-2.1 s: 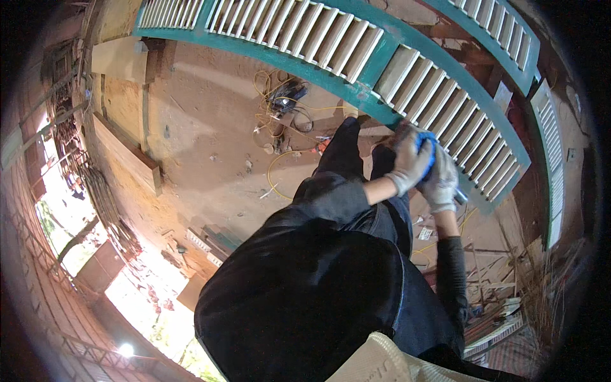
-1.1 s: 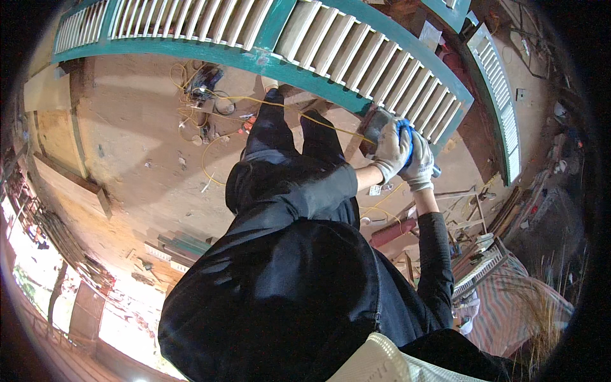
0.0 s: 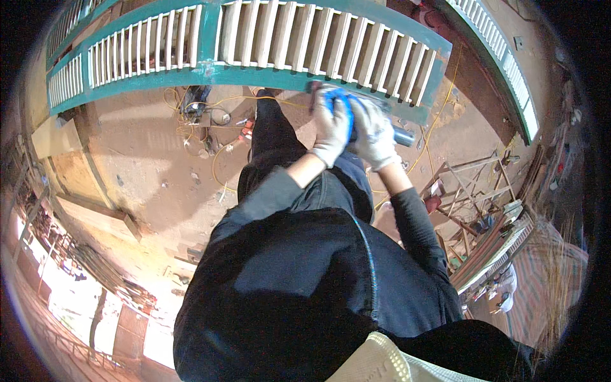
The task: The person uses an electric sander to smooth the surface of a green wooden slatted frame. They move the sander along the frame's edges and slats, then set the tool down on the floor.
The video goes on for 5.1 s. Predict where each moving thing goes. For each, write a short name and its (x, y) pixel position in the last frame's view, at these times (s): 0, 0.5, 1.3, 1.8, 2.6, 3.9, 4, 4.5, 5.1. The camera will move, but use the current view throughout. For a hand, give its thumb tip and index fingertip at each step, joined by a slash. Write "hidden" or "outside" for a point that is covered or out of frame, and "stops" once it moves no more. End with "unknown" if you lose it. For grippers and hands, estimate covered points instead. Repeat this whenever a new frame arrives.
electric sander: (353, 113) (343, 106) (332, 105) (423, 130) (254, 101) (337, 99) (361, 107) (396, 115) (423, 127)
left hand: (341, 96)/(340, 90) (331, 81)/(330, 77) (296, 82)/(295, 79) (425, 117)/(424, 117) (277, 121)/(281, 118) (307, 106)/(316, 84) (329, 109)/(337, 89) (368, 122)/(371, 102) (399, 135)/(398, 118)
right hand: (346, 132)/(351, 98) (341, 119)/(341, 83) (315, 115)/(311, 90) (417, 147)/(429, 118) (214, 109)/(208, 83) (364, 89)/(350, 97) (389, 100)/(375, 105) (418, 108)/(405, 115) (445, 123)/(437, 130)

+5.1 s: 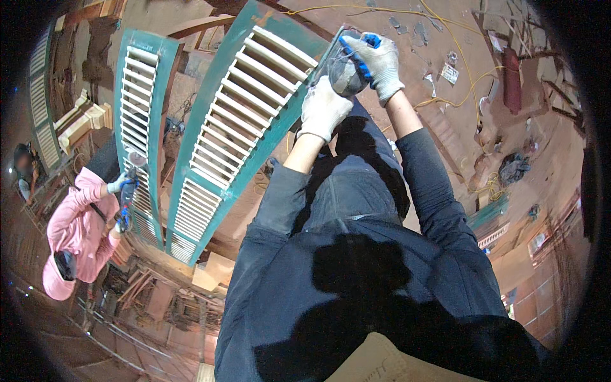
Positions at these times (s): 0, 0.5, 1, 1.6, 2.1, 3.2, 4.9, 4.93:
electric sander: (344, 69) (284, 147) (284, 145) (347, 42) (330, 48) (361, 64) (318, 31) (313, 24)
left hand: (342, 101)/(329, 88) (285, 170)/(276, 154) (289, 165)/(280, 148) (374, 63)/(364, 65) (366, 41)/(360, 49) (406, 67)/(396, 67) (348, 19)/(343, 22) (345, 16)/(341, 20)
right hand: (342, 42)/(352, 54) (273, 136)/(288, 136) (277, 131)/(291, 129) (334, 21)/(343, 4) (304, 40)/(312, 21) (342, 52)/(357, 39) (294, 13)/outside (290, 11)/outside

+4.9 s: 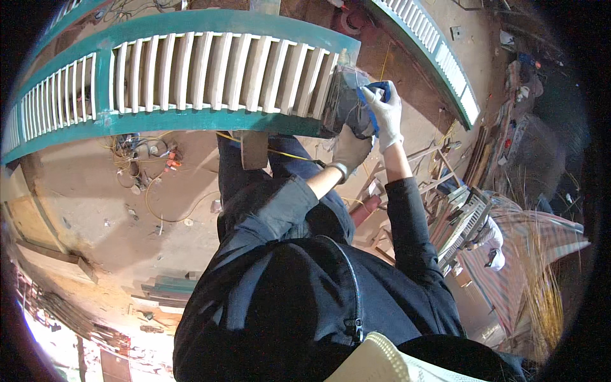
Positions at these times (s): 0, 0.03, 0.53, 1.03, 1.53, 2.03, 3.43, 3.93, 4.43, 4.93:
electric sander: (348, 103) (353, 98) (352, 88) (350, 102) (356, 71) (357, 79) (348, 90) (352, 81) (335, 124) (359, 68)
left hand: (374, 126)/(361, 117) (375, 123)/(362, 115) (379, 108)/(361, 106) (374, 126)/(361, 120) (380, 98)/(365, 94) (373, 102)/(363, 100) (364, 110)/(357, 110) (370, 100)/(365, 103) (351, 150)/(340, 139) (368, 95)/(361, 97)
right hand: (363, 84)/(376, 85) (364, 80)/(377, 81) (364, 67)/(377, 69) (364, 86)/(373, 85) (372, 51)/(382, 55) (365, 59)/(377, 62) (354, 64)/(378, 55) (359, 49)/(377, 47) (347, 106)/(360, 108) (365, 44)/(374, 45)

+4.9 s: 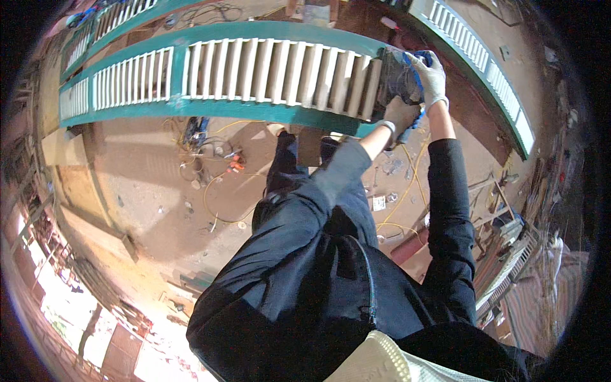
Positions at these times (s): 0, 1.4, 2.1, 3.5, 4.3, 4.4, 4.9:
electric sander: (401, 81) (347, 141) (253, 129) (308, 29) (286, 19) (281, 19) (380, 36)
left hand: (412, 107)/(407, 110) (317, 155)/(324, 147) (222, 146)/(229, 128) (299, 29)/(296, 19) (257, 29)/(255, 15) (247, 27)/(245, 14) (362, 31)/(362, 23)
right hand: (401, 55)/(411, 57) (355, 150)/(366, 136) (257, 161)/(257, 120) (310, 34)/(312, 7) (271, 26)/(269, 6) (264, 25)/(263, 5) (379, 41)/(390, 18)

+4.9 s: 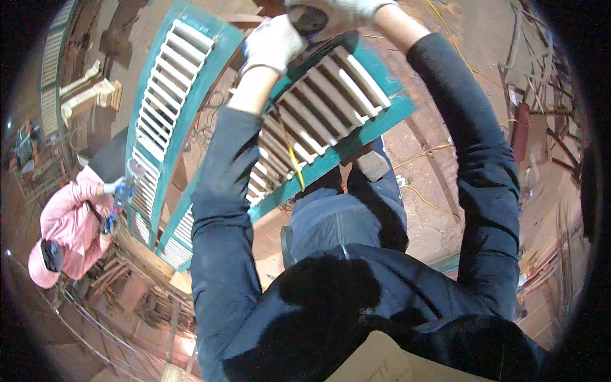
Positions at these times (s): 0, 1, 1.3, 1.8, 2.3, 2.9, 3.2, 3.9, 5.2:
electric sander: (313, 27) (206, 153) (233, 119) (317, 29) (262, 63) (335, 18) (279, 40) (210, 143) (193, 167)
left hand: (298, 38)/(290, 29) (203, 174)/(188, 165) (230, 129)/(220, 121) (296, 33)/(289, 30) (240, 87)/(231, 74) (325, 23)/(311, 14) (268, 48)/(256, 39) (203, 167)/(191, 162) (194, 170)/(187, 165)
right hand: (317, 37)/(295, 9) (193, 176)/(187, 168) (234, 135)/(212, 118) (333, 31)/(301, 5) (254, 81)/(239, 69) (341, 23)/outside (281, 45)/(266, 25) (200, 168)/(191, 162) (195, 171)/(171, 163)

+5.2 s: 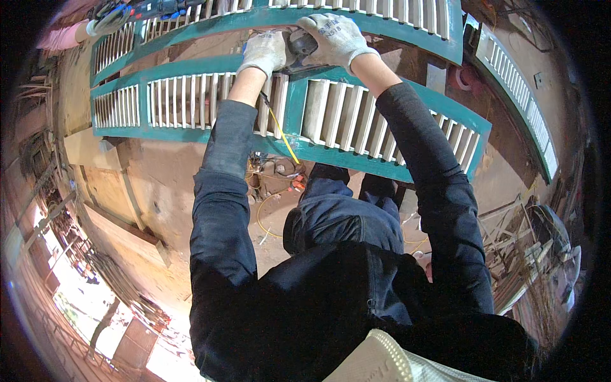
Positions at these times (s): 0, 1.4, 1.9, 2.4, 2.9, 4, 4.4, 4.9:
electric sander: (302, 50) (357, 174) (455, 200) (468, 192) (463, 205) (475, 180) (429, 197) (337, 167)
left hand: (290, 52)/(283, 40) (323, 186)/(321, 169) (444, 221)/(442, 205) (468, 218)/(463, 206) (467, 228)/(461, 216) (482, 203)/(470, 195) (411, 215)/(410, 203) (315, 164)/(319, 156)
right hand: (309, 56)/(304, 21) (345, 188)/(348, 175) (455, 217)/(458, 206) (472, 207)/(489, 185) (468, 214)/(483, 195) (482, 180)/(498, 172) (439, 205)/(454, 200) (357, 177)/(357, 161)

